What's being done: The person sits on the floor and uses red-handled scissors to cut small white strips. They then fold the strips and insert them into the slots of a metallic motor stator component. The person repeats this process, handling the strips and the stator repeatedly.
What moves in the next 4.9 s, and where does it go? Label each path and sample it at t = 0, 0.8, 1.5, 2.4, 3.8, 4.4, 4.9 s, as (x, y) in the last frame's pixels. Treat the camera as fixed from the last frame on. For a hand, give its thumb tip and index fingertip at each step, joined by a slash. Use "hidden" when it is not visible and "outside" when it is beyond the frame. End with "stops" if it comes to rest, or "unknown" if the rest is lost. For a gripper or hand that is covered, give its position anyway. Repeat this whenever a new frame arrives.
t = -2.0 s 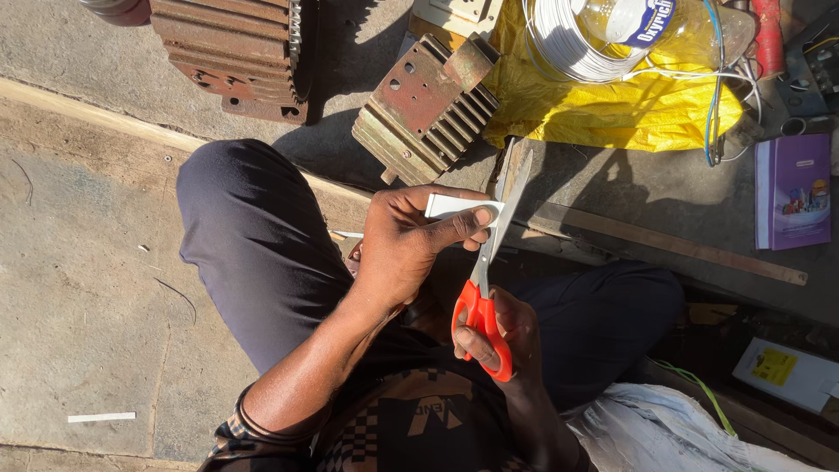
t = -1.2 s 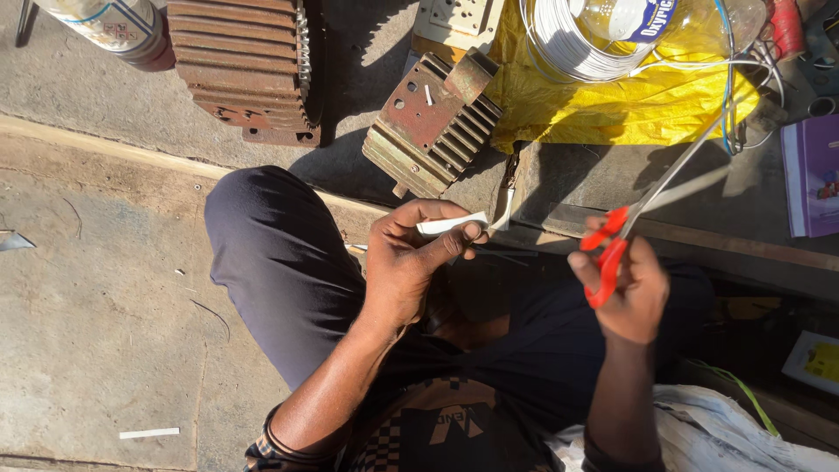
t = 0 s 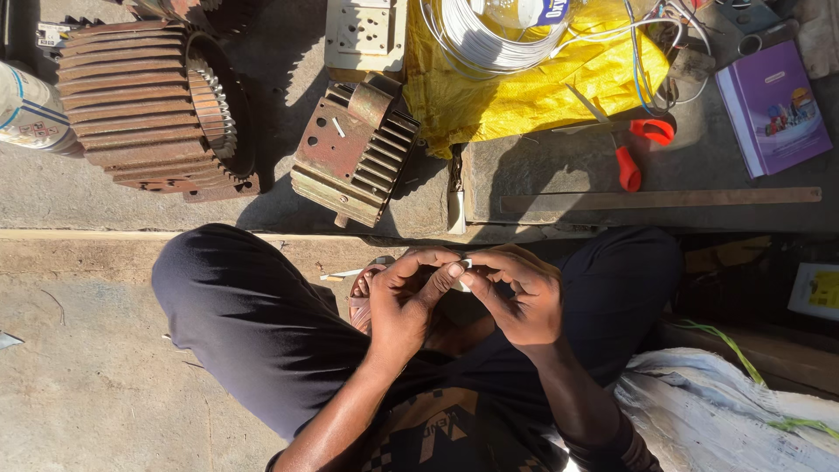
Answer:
small white paper strip: (463, 274) (468, 298) (476, 291) (483, 303) (485, 313) stops
left hand: (456, 272)/(458, 260) (453, 289)/(458, 272) (467, 305)/(470, 289) (470, 315)/(476, 302) (476, 320)/(475, 305) (476, 326)/(476, 309) (480, 324)/(483, 307)
right hand: (464, 275)/(467, 256) (468, 283)/(470, 272) (484, 292)/(483, 281) (482, 306)/(485, 301) (479, 311)/(486, 299) (484, 312)/(488, 299) (492, 314)/(494, 297)

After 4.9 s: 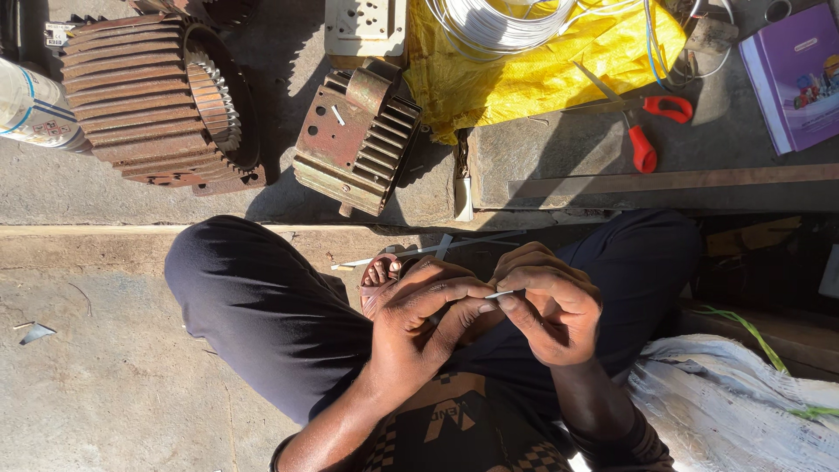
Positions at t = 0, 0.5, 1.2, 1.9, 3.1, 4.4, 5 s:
small white paper strip: (498, 295) (496, 327) (476, 163) (494, 164) hidden (494, 200) (491, 227)
long metal ruler: (675, 180) (675, 180) (650, 185) (665, 163) (679, 181) (679, 191) (679, 191)
left hand: (488, 309)/(491, 292) (492, 312)/(488, 304) (492, 198)/(503, 172) (509, 227)/(499, 189) (493, 151)/(493, 146) (494, 187)/(498, 177) (471, 223)/(469, 216)
right hand: (500, 298)/(503, 282) (503, 309)/(500, 294) (531, 203)/(537, 192) (516, 166)/(530, 157) (521, 179)/(519, 169) (510, 204)/(524, 190) (496, 239)/(514, 222)

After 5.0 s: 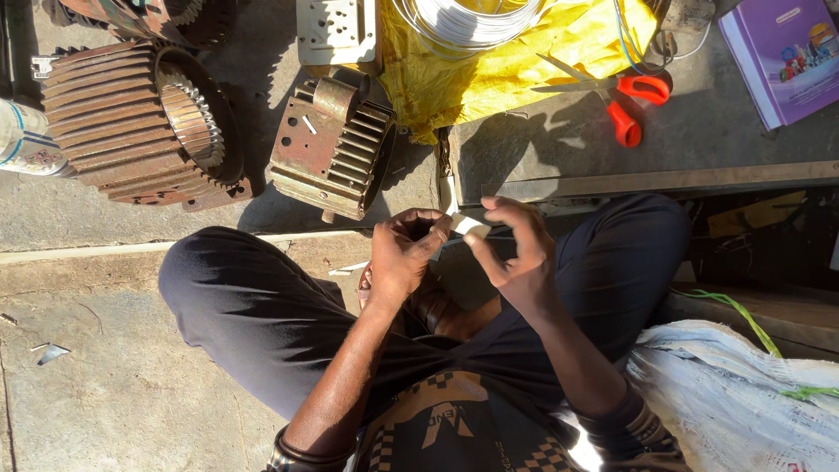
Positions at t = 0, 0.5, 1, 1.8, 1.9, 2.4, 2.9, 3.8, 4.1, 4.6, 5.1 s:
small white paper strip: (468, 227) (479, 257) (453, 279) (437, 293) (426, 280) (397, 226) (380, 195) hidden hidden hidden hidden
left hand: (449, 224)/(448, 217) (441, 271)/(440, 237) (454, 302)/(458, 265) (435, 300)/(440, 279) (421, 293)/(424, 269) (261, 183)/(258, 173) (270, 168)/(271, 162) (271, 173)/(271, 165) (273, 172)/(272, 161) (274, 177)/(270, 165) (259, 134)/(267, 131)
right hand: (472, 239)/(487, 221) (485, 263)/(488, 251) (451, 315)/(463, 281) (434, 311)/(445, 278) (421, 298)/(429, 263) (388, 186)/(391, 177) (392, 185)/(395, 171) (397, 189)/(396, 179) (390, 187)/(395, 178) (394, 187)/(398, 178) (403, 179)/(397, 164)

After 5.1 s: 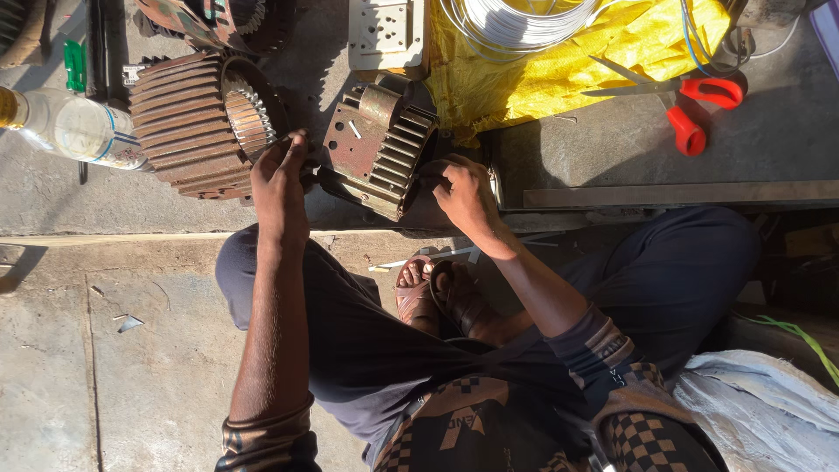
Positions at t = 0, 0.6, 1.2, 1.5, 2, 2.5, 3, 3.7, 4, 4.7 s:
small white paper strip: hidden hidden hidden hidden (512, 216) (482, 171) (473, 243) (493, 266) (483, 260) (494, 269)
left hand: (302, 140)/(311, 137) (322, 132)/(337, 139) (338, 129)/(348, 135) (312, 133)/(311, 125) (353, 229)/(322, 223) (474, 236)/(467, 217) (467, 257)/(463, 228) (480, 258)/(482, 247) (472, 258)/(476, 248) (478, 254)/(481, 249)
right hand: (439, 184)/(433, 169) (434, 178)/(431, 168) (440, 175)/(438, 165) (487, 233)/(488, 208) (484, 223)/(486, 215) (506, 192)/(502, 182) (491, 247)/(493, 232) (492, 252)/(493, 242) stops

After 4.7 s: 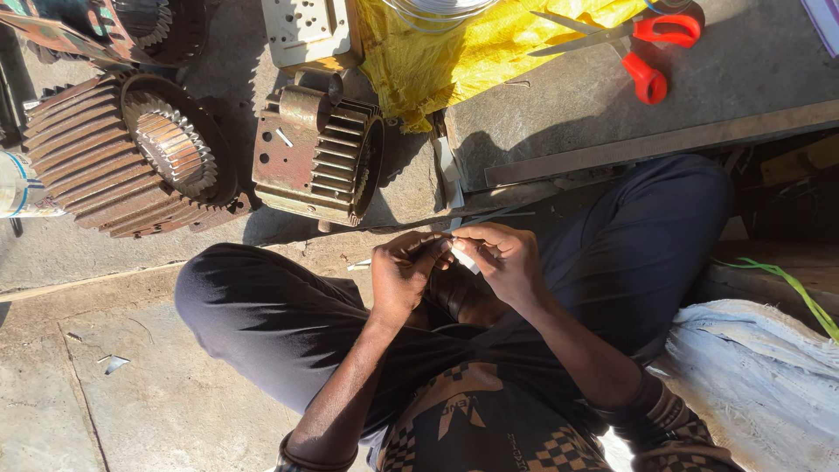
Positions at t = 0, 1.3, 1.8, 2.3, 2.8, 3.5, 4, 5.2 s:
small white paper strip: (464, 257) (464, 291) (465, 304) (466, 314) (464, 302) (462, 310) (469, 310) (448, 290)
left hand: (446, 245)/(448, 239) (453, 307)/(450, 290) (452, 324)/(455, 314) (452, 321)/(457, 308) (463, 322)/(458, 306) (454, 319)/(447, 310) (457, 323)/(452, 310) (427, 307)/(422, 284)
right hand: (461, 241)/(457, 230) (470, 296)/(469, 279) (469, 306)/(473, 296) (469, 311)/(473, 300) (465, 306)/(472, 294) (458, 317)/(462, 302) (476, 312)/(472, 300) (457, 287)/(458, 269)

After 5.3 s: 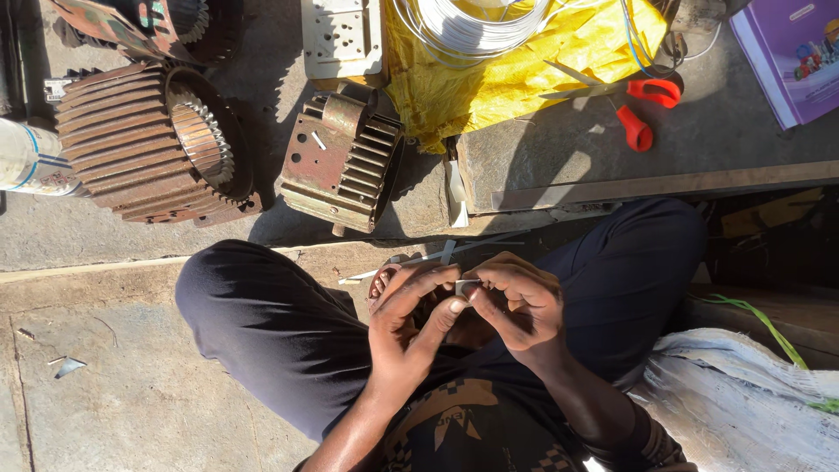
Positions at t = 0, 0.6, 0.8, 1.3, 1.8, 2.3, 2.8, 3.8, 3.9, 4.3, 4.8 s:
small white paper strip: (465, 287) (472, 300) (474, 304) (481, 309) (483, 311) (486, 316) (486, 318) hidden hidden hidden (512, 161)
long metal ruler: (671, 185) (671, 185) (671, 185) (671, 185) (671, 185) (671, 185) (671, 185) (671, 185) (700, 183) (697, 179) (697, 170)
left hand: (456, 304)/(451, 281) (456, 303)/(463, 288) (459, 295)/(464, 286) (462, 303)/(462, 282) (475, 322)/(473, 308) (474, 328)/(470, 311) (479, 324)/(479, 313) (498, 212)/(492, 202) (505, 200)/(512, 180) (486, 204)/(500, 177) (500, 219)/(499, 186)
right hand: (473, 292)/(477, 274) (475, 294)/(476, 279) (474, 295)/(480, 278) (481, 302)/(484, 287) (487, 316)/(495, 300) (489, 318)/(496, 301) (492, 317)/(492, 307) (507, 225)/(520, 195) (507, 219)/(523, 186) (524, 193)/(528, 182) (514, 169)/(519, 151)

